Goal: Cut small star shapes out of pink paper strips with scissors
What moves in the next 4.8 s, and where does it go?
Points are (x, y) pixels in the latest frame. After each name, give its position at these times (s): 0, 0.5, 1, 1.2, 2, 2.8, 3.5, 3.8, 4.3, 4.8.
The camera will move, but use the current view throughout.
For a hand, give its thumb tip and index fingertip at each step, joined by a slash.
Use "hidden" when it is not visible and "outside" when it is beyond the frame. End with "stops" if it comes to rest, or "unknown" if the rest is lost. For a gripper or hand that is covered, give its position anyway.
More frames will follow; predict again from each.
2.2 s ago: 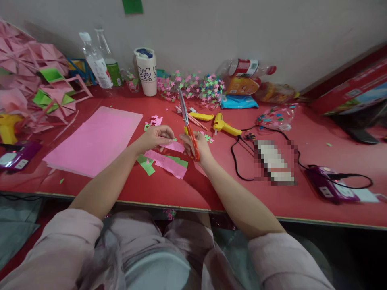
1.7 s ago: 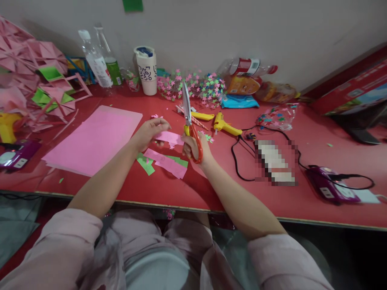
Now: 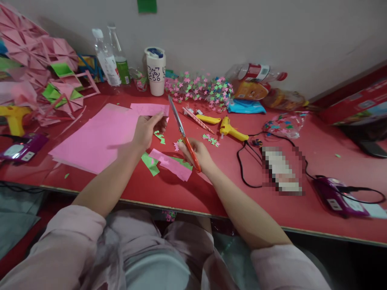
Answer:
red and yellow handled scissors: (183, 134) (179, 140) stops
pink paper strip with notched end: (151, 110) (145, 106) (145, 104) (145, 104) (144, 104) (144, 106) (152, 116) (152, 116) (151, 115) (153, 118)
left hand: (163, 111)/(165, 120) (158, 111)/(161, 119) (159, 111)/(161, 118) (158, 111)/(161, 118) (158, 111)/(159, 120) (152, 109)/(156, 118) (161, 112)/(165, 125) (160, 111)/(165, 127) (158, 110)/(162, 126) (162, 113)/(166, 129)
right hand: (174, 144)/(184, 149) (172, 149)/(183, 156) (173, 145)/(180, 156) (174, 144)/(181, 156) (173, 146)/(182, 155) (174, 144)/(181, 154) (174, 141)/(176, 156) (174, 141)/(177, 156) (173, 141)/(179, 155) (172, 142)/(176, 157)

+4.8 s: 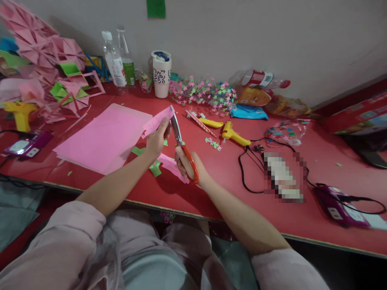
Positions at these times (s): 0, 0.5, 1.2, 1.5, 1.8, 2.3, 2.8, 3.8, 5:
pink paper strip with notched end: (157, 120) (157, 118) (150, 100) (150, 94) (154, 94) (156, 92) (158, 91) stops
left hand: (167, 115)/(170, 131) (165, 113)/(169, 128) (164, 110)/(161, 116) (159, 107)/(158, 115) (160, 108)/(160, 115) (160, 108)/(159, 115) (161, 109)/(158, 115) stops

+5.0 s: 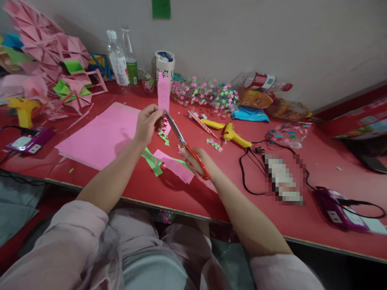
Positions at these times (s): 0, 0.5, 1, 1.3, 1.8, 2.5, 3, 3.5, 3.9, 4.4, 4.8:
pink paper strip with notched end: (164, 93) (158, 95) (158, 98) (157, 100) (158, 101) (159, 100) (158, 100) (158, 100) (166, 93) (177, 95) (179, 105)
left hand: (162, 111)/(160, 117) (165, 113)/(162, 119) (170, 113)/(166, 122) (170, 114)/(166, 123) (170, 115)/(167, 123) (170, 115)/(167, 121) (170, 115)/(167, 122) (170, 115)/(168, 121) (162, 109)/(159, 118) stops
right hand: (177, 148)/(187, 159) (179, 146)/(184, 158) (176, 149)/(179, 161) (175, 148)/(178, 161) (175, 148)/(181, 160) (175, 150)/(181, 160) (177, 146)/(181, 159) (175, 147)/(183, 159) (177, 146)/(186, 159) (174, 149)/(184, 160) (176, 149)/(183, 160)

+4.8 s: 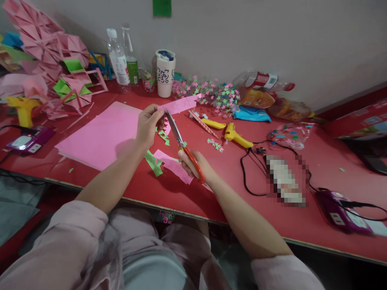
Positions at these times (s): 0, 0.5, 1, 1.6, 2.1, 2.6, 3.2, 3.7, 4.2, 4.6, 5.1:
pink paper strip with notched end: (180, 105) (181, 105) (181, 106) (180, 105) (174, 92) (175, 93) (174, 92) (180, 100) (177, 118) (177, 120) (178, 123)

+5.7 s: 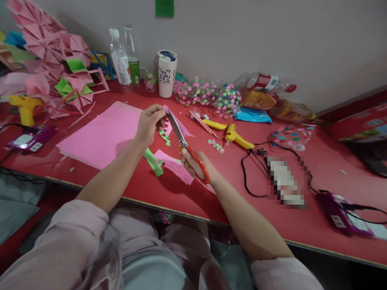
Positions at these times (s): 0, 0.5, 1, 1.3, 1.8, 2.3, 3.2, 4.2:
pink paper strip with notched end: (180, 125) (177, 122) (172, 120) (172, 120) (173, 120) (181, 121) (189, 114) (188, 117)

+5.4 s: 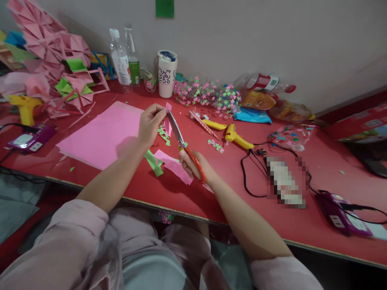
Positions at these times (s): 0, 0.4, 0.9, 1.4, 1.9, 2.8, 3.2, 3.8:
red and yellow handled scissors: (182, 144) (182, 144) (183, 144) (183, 144) (183, 144) (183, 144) (183, 144) (198, 136)
pink paper strip with notched end: (169, 118) (168, 119) (168, 119) (168, 119) (167, 119) (170, 123) (172, 124) (176, 123)
right hand: (178, 149)/(184, 161) (178, 148)/(184, 160) (178, 148)/(187, 160) (179, 149)/(187, 160) (178, 148)/(187, 159) (180, 147)/(184, 161) (178, 148)/(185, 162) (183, 144)/(192, 151)

